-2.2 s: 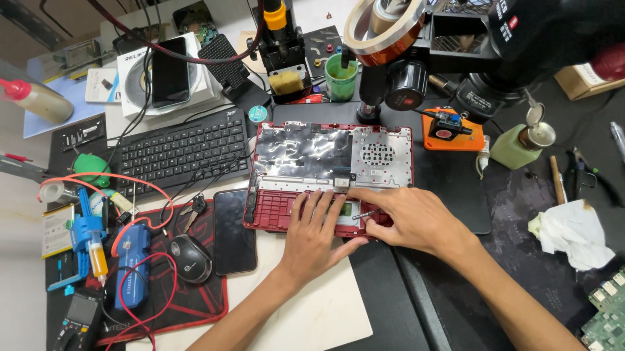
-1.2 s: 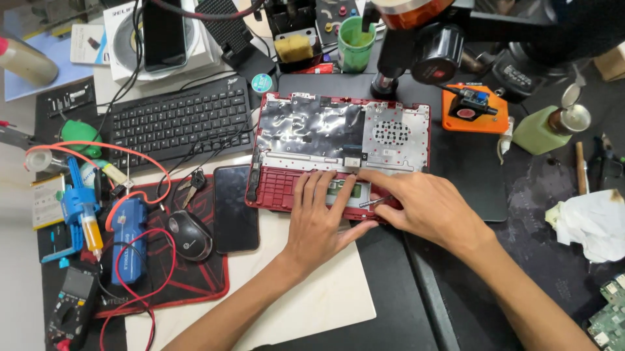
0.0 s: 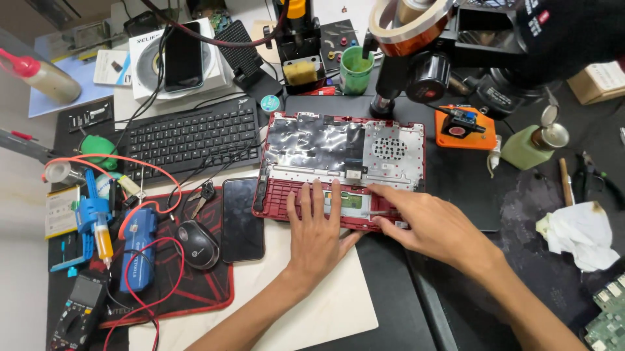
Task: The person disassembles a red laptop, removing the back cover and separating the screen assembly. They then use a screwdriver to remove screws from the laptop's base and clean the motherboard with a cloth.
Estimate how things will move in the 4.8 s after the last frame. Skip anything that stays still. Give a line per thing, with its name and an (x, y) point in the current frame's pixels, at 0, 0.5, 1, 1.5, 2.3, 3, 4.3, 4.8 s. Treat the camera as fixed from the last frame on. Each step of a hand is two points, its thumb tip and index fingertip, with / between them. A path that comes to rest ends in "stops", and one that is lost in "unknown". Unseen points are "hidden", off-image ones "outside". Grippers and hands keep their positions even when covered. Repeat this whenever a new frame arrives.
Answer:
metal tweezers: (380, 213) (452, 181) (452, 174) (457, 176) (470, 180) stops
green laptop motherboard: (608, 318) (608, 318) (608, 318) (608, 318) (608, 318) (608, 318) outside outside
left hand: (361, 233)/(335, 181) (385, 248)/(381, 203) (391, 252)/(388, 208) (395, 247)/(390, 210) outside outside outside outside
right hand: (382, 224)/(371, 183) (459, 194)/(457, 179) (459, 190)/(463, 177) (458, 189)/(463, 178) (438, 259)/(370, 253) outside outside outside

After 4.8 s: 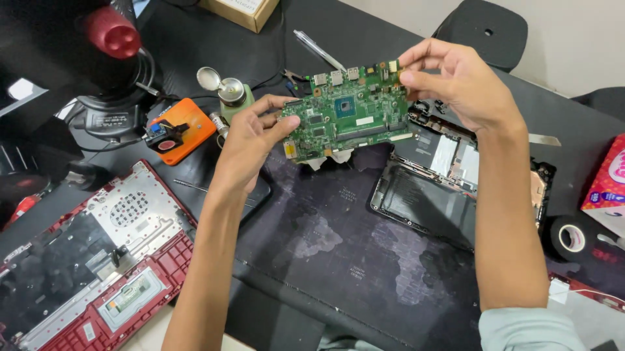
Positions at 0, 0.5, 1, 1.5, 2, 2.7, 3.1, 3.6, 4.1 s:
green laptop motherboard: (347, 112) (287, 167) (210, 218) (220, 234) (180, 207) (154, 214) (140, 225) (141, 227) (150, 222)
crumpled white cleaning cloth: (327, 159) (327, 159) (327, 159) (327, 159) (327, 159) (276, 80) (239, 85) (245, 86) (246, 87)
left hand: (298, 121)/(300, 106) (243, 172)/(248, 153) (151, 231)/(159, 211) (164, 230)/(174, 218) (177, 216)/(173, 188) (162, 215)/(156, 192) (153, 221)/(147, 198) (158, 221)/(154, 201) (160, 220)/(157, 203)
right hand: (407, 73)/(400, 65) (391, 81)/(394, 91) (305, 149)/(298, 150) (297, 225)/(301, 220) (260, 216)/(254, 208) (273, 85)/(275, 61) (256, 94)/(239, 86) stops

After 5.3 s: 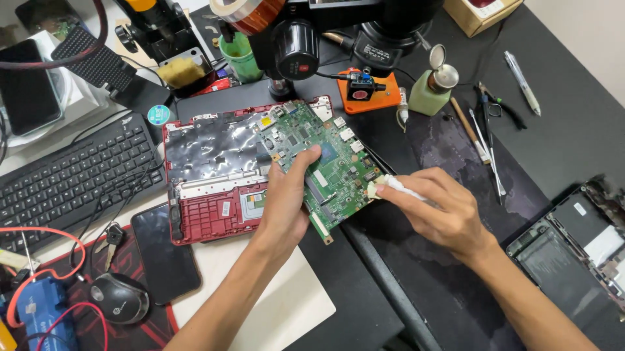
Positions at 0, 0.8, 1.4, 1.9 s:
green laptop motherboard: (320, 166) (313, 168) (298, 155) (295, 152)
crumpled white cleaning cloth: (391, 187) (369, 204) (413, 172) (386, 209)
left hand: (316, 150)/(316, 143) (309, 149)/(312, 140) (290, 139)/(290, 129) (293, 144)/(293, 132)
right hand: (397, 198)/(380, 186) (374, 213)/(367, 202) (406, 168)/(404, 162) (388, 183)/(369, 181)

